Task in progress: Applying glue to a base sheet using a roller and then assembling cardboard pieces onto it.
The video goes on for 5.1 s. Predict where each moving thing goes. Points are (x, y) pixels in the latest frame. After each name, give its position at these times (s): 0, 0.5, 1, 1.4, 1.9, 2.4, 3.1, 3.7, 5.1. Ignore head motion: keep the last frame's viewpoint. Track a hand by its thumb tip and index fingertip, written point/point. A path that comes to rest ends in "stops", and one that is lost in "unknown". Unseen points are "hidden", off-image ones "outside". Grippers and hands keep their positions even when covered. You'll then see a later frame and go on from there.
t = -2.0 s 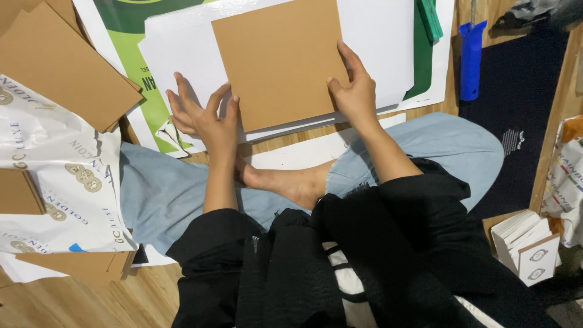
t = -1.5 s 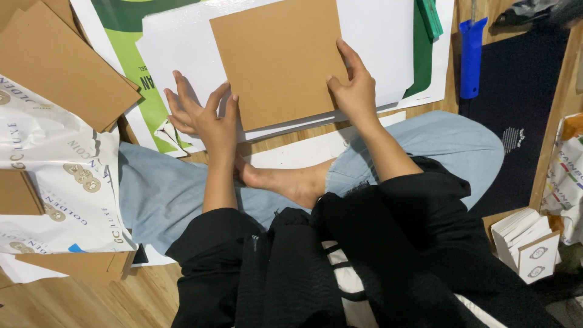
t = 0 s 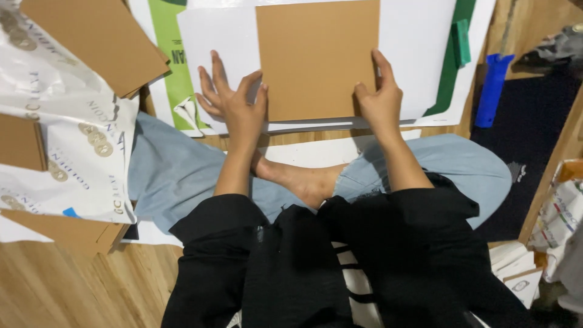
left hand: (263, 86)/(263, 78) (268, 86)/(254, 68) (263, 87)/(268, 68) (263, 87)/(269, 74) (268, 120)/(262, 114) (265, 127)/(262, 121) (265, 132)/(261, 131) (263, 130)/(262, 129) (344, 81)/(341, 40)
right hand: (362, 86)/(375, 52) (359, 87)/(375, 53) (358, 86)/(374, 52) (412, 88)/(403, 88) (371, 113)/(376, 111) (372, 110)/(376, 109) (375, 115)/(379, 116) (379, 112)/(380, 114) (355, 88)/(358, 64)

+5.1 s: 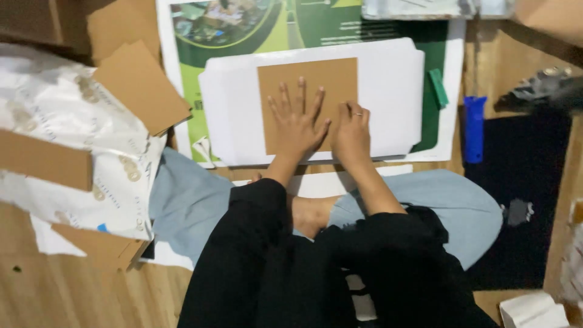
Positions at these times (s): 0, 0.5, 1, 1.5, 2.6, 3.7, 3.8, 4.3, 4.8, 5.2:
narrow brown cardboard panel: (141, 87) (137, 82) (125, 94) (416, 95) (388, 98) stops
left hand: (329, 121)/(324, 89) (178, 93)/(130, 99) (173, 98)/(155, 87) (362, 100)/(354, 79) (360, 105)/(361, 84) (359, 106)/(361, 86) (361, 106)/(361, 86) (362, 107)/(362, 87) stops
right hand: (340, 127)/(341, 107) (338, 124)/(339, 104) (330, 124)/(336, 106) (429, 101)/(439, 84) (399, 103)/(413, 83) (397, 105)/(412, 94) stops

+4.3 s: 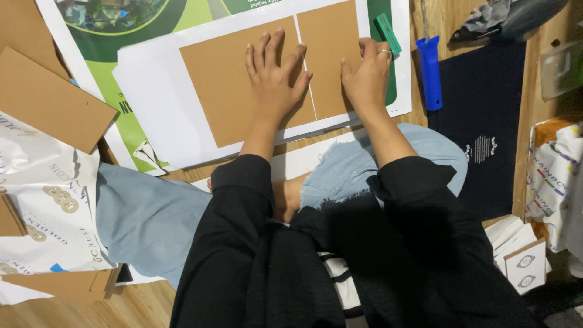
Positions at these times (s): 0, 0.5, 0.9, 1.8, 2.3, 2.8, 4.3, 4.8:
right hand: (346, 61)/(358, 44) (346, 60)/(359, 44) (346, 59)/(358, 42) (346, 60)/(358, 43) (347, 60)/(358, 39) (321, 80)/(338, 42) (379, 71)/(367, 75) (369, 59)/(363, 66)

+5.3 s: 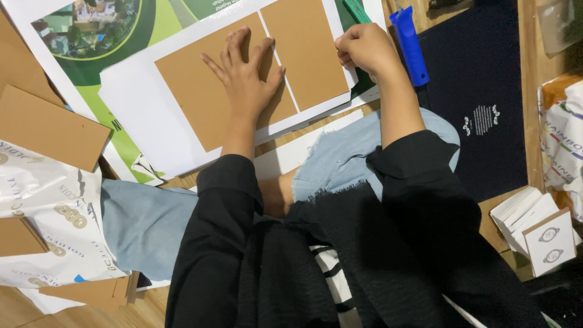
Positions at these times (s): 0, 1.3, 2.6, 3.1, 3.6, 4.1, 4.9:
left hand: (281, 64)/(272, 43) (281, 64)/(272, 41) (283, 65)/(276, 40) (282, 59)/(271, 30) stops
right hand: (340, 40)/(337, 50) (338, 42)/(334, 50) (335, 45)/(343, 54) (279, 20)/outside (280, 23)/(270, 4) (279, 23)/(272, 3) (281, 26)/(275, 2)

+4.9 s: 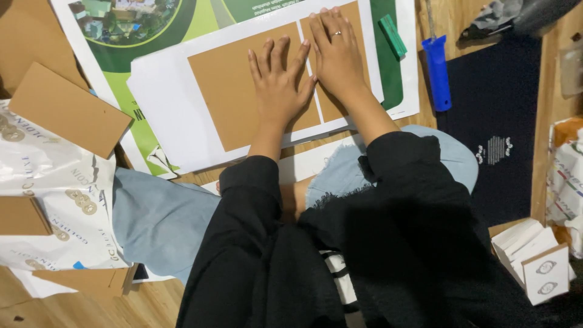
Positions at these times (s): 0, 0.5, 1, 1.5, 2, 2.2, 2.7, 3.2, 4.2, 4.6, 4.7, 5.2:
narrow brown cardboard panel: (70, 109) (70, 109) (70, 109) (70, 109) (57, 113) (53, 108) (57, 112) (57, 113) (173, 111) (176, 111) stops
left hand: (316, 73)/(307, 41) (316, 79)/(308, 46) (315, 81)/(308, 50) (305, 101)/(291, 67) (114, 120)/(69, 121) (111, 104)/(52, 122) (121, 110)/(45, 123) (107, 115)/(44, 135) (165, 137)/(148, 124) stops
right hand: (314, 40)/(311, 16) (391, 89)/(384, 83) (344, 96)/(345, 73) (330, 103)/(335, 73) (327, 102)/(334, 71) (335, 97)/(335, 68) (332, 104)/(330, 71) (325, 106)/(331, 80) (197, 133)/(201, 106) stops

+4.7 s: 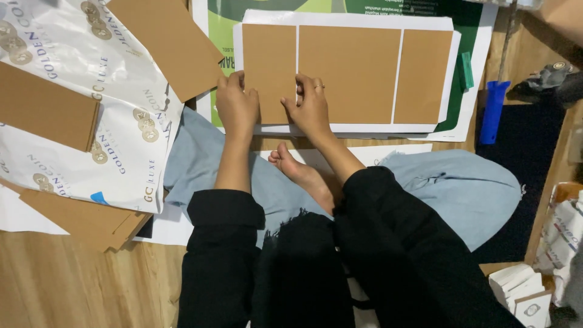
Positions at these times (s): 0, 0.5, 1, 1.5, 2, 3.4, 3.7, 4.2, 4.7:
left hand: (251, 93)/(241, 77) (252, 93)/(243, 77) (251, 94)/(242, 77) (252, 94)/(243, 77) (244, 96)/(244, 75) (246, 95)/(244, 75) (244, 95)/(244, 75) (247, 94)/(244, 75) (243, 89)/(233, 58)
right hand: (284, 100)/(297, 79) (285, 102)/(298, 79) (285, 101)/(296, 79) (307, 96)/(306, 87) (290, 128)/(296, 96) (292, 125)/(296, 96) (313, 110)/(306, 95) (297, 119)/(302, 96) (293, 119)/(302, 95)

